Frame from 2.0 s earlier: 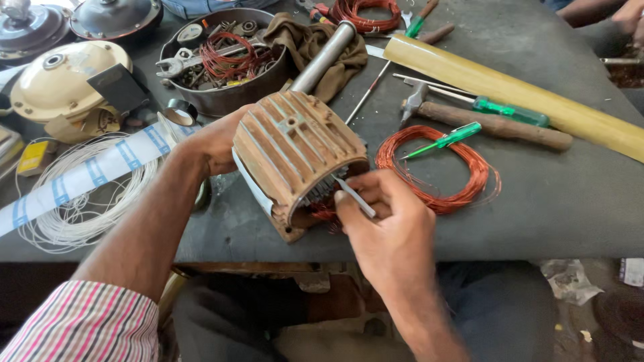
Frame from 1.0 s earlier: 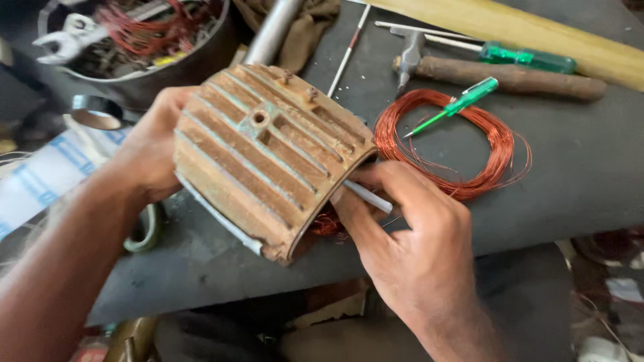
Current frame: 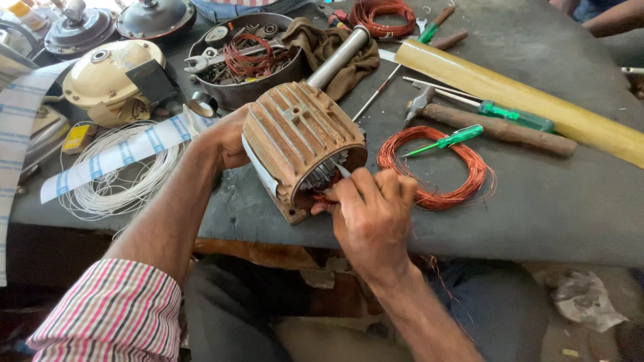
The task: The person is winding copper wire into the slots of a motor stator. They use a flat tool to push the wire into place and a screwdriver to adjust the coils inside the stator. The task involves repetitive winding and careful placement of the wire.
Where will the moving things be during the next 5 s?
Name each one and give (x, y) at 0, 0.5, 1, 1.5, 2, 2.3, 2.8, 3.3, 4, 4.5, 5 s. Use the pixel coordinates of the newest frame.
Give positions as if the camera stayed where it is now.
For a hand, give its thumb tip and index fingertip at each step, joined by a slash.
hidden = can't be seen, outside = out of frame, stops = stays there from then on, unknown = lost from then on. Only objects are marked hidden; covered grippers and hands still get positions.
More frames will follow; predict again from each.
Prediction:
rusty finned motor stator: (304, 149) (306, 146) (307, 141) (298, 147) (300, 145) (299, 148) (301, 143) (303, 145) (302, 150) (294, 145) (298, 137)
thin flat white strip: (342, 171) (350, 176) (362, 181) (347, 175) (347, 172) (345, 176) (351, 176) (346, 170) (348, 177) (347, 174) (351, 170)
left hand: (283, 115)/(295, 113) (291, 124)/(302, 123) (290, 118)/(296, 122) (281, 120)/(295, 117) (280, 120)/(291, 125) (279, 115)/(295, 114) (286, 123)/(293, 122) (286, 122)/(291, 125) (285, 126)/(292, 128) (281, 125)/(290, 126) (249, 149)/(255, 141)
right hand: (325, 196)/(332, 193) (333, 171)/(340, 163) (338, 167)/(342, 165) (324, 174)/(369, 138) (333, 178)/(372, 128) (336, 178)/(362, 159) (340, 173)/(347, 168) (334, 167)/(342, 157) (324, 160)/(370, 135) (318, 157)/(351, 123) (526, 213)/(535, 199)

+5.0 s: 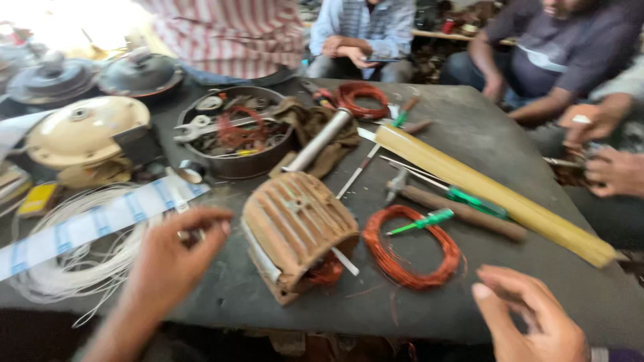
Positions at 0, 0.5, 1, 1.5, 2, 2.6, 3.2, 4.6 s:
long screwdriver with green handle: (443, 183) (443, 183) (428, 165) (432, 163) (434, 184) (509, 240) (367, 303) (368, 296)
rolled yellow insulation sheet: (493, 194) (493, 194) (493, 194) (470, 171) (484, 164) (487, 177) stops
left hand: (223, 231)/(228, 220) (210, 288)/(208, 276) (208, 289)/(212, 278) (209, 289)/(211, 278) (211, 284)/(216, 278) (260, 304)/(199, 244) (315, 284)/(281, 222) (313, 284)/(277, 222)
right hand: (480, 289)/(486, 275) (442, 182)/(442, 176) (429, 182)/(428, 170) (427, 164)/(420, 157) (419, 160)/(420, 158) (511, 312)/(483, 269) (427, 335)/(368, 290) (422, 347)/(373, 295)

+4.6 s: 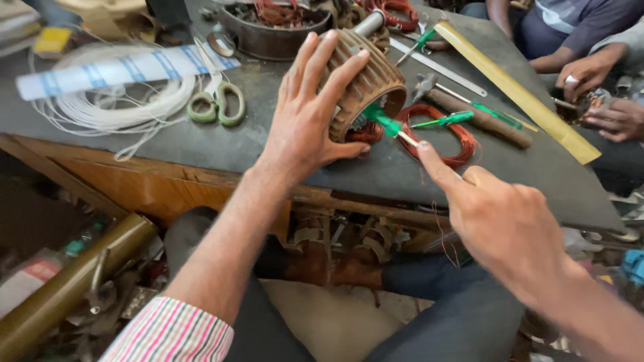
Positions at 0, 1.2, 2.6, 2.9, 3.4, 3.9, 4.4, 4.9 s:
rusty finned motor stator: (354, 88) (350, 92) (350, 96) (342, 101) (342, 91) (339, 90) (335, 100) (327, 107)
long screwdriver with green handle: (418, 146) (420, 149) (409, 146) (399, 148) (520, 155) (494, 155) stops
small green tester screwdriver: (445, 121) (445, 121) (445, 121) (445, 121) (445, 121) (420, 117) (429, 117) (429, 117)
left hand: (357, 151)/(358, 57) (360, 156)/(365, 60) (356, 155)/(361, 62) (355, 161)/(358, 67) (357, 148)/(348, 145) (375, 153)/(364, 135) (365, 155)/(359, 139) (309, 66)/(317, 58)
right hand: (455, 194)/(420, 149) (460, 191)/(433, 150) (443, 184)/(420, 148) (445, 178)/(424, 145) (532, 177)/(533, 169) (514, 171)/(519, 168) (394, 134)/(399, 121) (357, 132)/(367, 130)

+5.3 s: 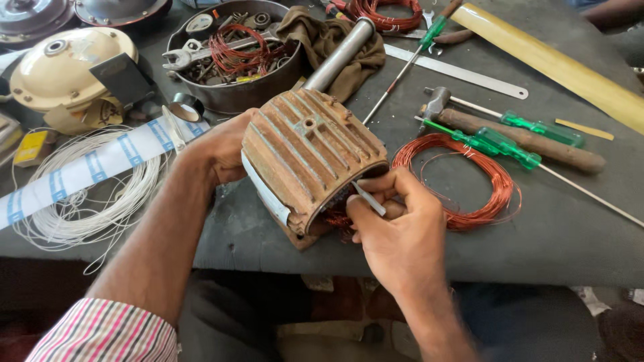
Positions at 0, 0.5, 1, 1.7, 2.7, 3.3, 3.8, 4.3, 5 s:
rusty finned motor stator: (313, 162) (313, 159) (318, 159) (313, 157) (319, 160) (340, 171) (320, 153) (322, 157) (312, 151)
thin flat white strip: (368, 198) (363, 195) (369, 198) (367, 188) (367, 199) (375, 194) (365, 197) (361, 197) (359, 189)
left hand: (291, 133)/(303, 129) (292, 130)/(305, 130) (296, 132)/(302, 137) (292, 133)/(299, 134) (299, 124)/(305, 119) (380, 82)/(357, 88) (291, 119)/(302, 109) (303, 127)/(306, 134) (296, 119)/(306, 119)
right hand: (355, 200)/(362, 192) (356, 197)/(363, 187) (360, 196)/(362, 188) (345, 185)/(377, 176) (349, 203)/(392, 180) (360, 202)/(405, 177) (356, 196)/(362, 190) (352, 192)/(360, 187) (336, 199)/(353, 182)

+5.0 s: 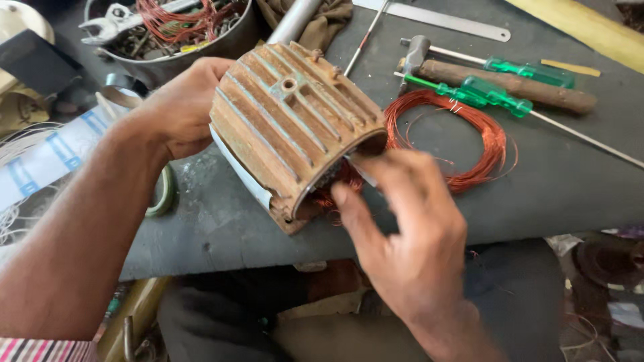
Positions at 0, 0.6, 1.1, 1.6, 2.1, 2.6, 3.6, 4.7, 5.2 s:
rusty finned motor stator: (297, 131) (342, 142) (354, 138) (379, 64) (369, 89) (372, 87) (351, 92) (367, 95) (357, 93)
long screwdriver with green handle: (555, 125) (555, 125) (555, 125) (576, 116) (573, 175) (527, 233) (429, 161) (452, 147) (441, 153)
thin flat white strip: (362, 173) (413, 152) stops
left hand: (271, 94)/(284, 92) (363, 37)/(347, 29) (384, 199)/(291, 51) (410, 93)/outside (451, 42)/outside (437, 11)/outside (412, 16)/outside (418, 17)/outside (411, 24)/outside
right hand: (337, 190)/(356, 166) (356, 238)/(369, 193) (530, 129)/(537, 107) (560, 112)/(575, 95) (580, 201)/(576, 170) (544, 253)/(530, 213) (491, 219)/(455, 170) (476, 203)/(446, 156) (460, 189)/(429, 140)

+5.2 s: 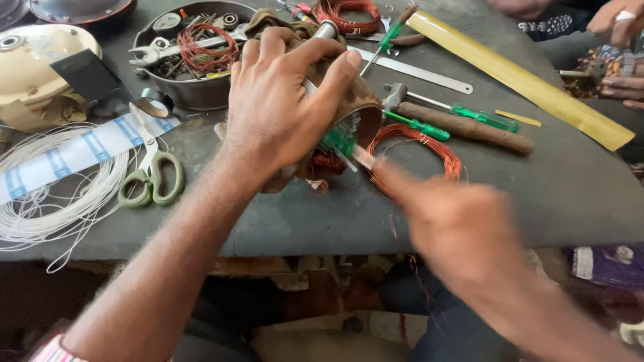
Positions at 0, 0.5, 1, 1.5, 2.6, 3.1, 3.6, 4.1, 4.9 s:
rusty finned motor stator: (314, 116) (310, 130) (286, 137) (295, 151) (310, 146) (317, 148) (316, 149) (322, 153) (318, 139)
long screwdriver with green handle: (377, 167) (410, 186) (486, 162) (480, 159) stops
left hand: (347, 71)/(331, 50) (324, 80)/(315, 53) (244, 138)/(246, 97) (285, 169)/(239, 138) (263, 196)/(231, 149) (366, 88)/(367, 66) (365, 103)/(363, 95) (364, 96)/(366, 92) (258, 156)/(236, 122)
right hand: (386, 193)/(364, 154) (451, 228)/(442, 197) (508, 184)/(513, 176) (408, 176)/(427, 130) (291, 222)/(299, 189) (287, 205)/(304, 192) (279, 200)/(294, 192) (280, 191)/(292, 190) (290, 217)/(297, 180)

